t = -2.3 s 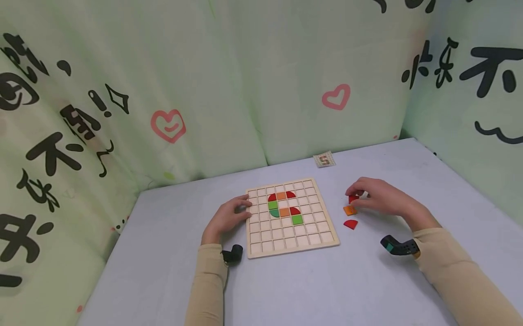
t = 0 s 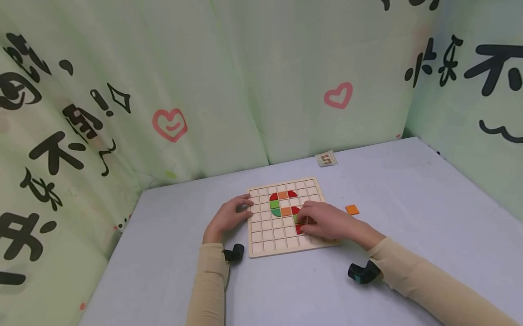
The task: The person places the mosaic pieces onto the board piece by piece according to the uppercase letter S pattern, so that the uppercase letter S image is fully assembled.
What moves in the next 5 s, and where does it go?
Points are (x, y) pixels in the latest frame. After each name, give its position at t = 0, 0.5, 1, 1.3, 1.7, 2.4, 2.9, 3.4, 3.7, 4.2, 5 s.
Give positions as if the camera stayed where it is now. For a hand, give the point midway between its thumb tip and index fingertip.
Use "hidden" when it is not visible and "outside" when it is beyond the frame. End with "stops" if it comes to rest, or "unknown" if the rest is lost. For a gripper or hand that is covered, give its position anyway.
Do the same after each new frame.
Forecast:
orange square mosaic piece: (352, 210) (352, 210) (352, 210) (351, 210) (352, 210) (352, 210) (350, 206) (324, 214) (305, 227) (291, 230) (290, 231)
right hand: (307, 225) (345, 204) (359, 207) (355, 209) (356, 209) (354, 210) (351, 206) (327, 214) (307, 227) (293, 230) (296, 229)

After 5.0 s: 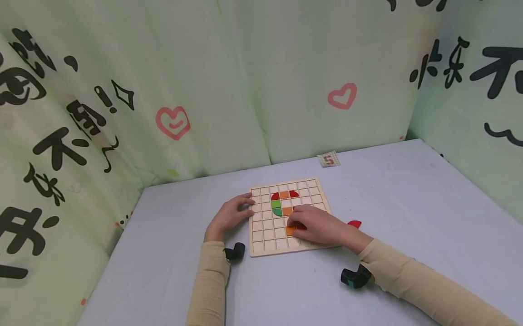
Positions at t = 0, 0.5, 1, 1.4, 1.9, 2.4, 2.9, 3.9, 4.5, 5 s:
red quarter-circle mosaic piece: (355, 224) (355, 224) (355, 224) (355, 224) (353, 224) (350, 224) (348, 223) (350, 227) (347, 221) (310, 223)
right hand: (297, 229) (318, 215) (348, 205) (354, 210) (355, 224) (355, 224) (351, 223) (350, 226) (349, 222) (315, 224)

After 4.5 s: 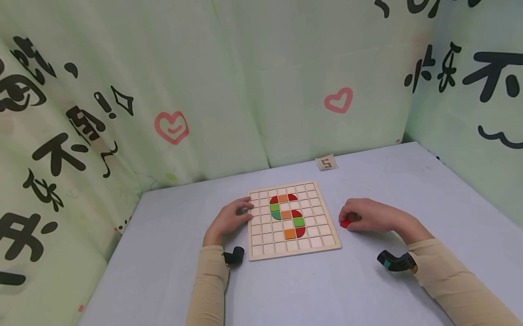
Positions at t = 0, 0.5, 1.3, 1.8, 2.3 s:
red quarter-circle mosaic piece: (346, 224) (309, 225) (279, 234) (279, 234) hidden
right hand: (348, 225) (313, 227) (285, 234) (284, 235) unknown

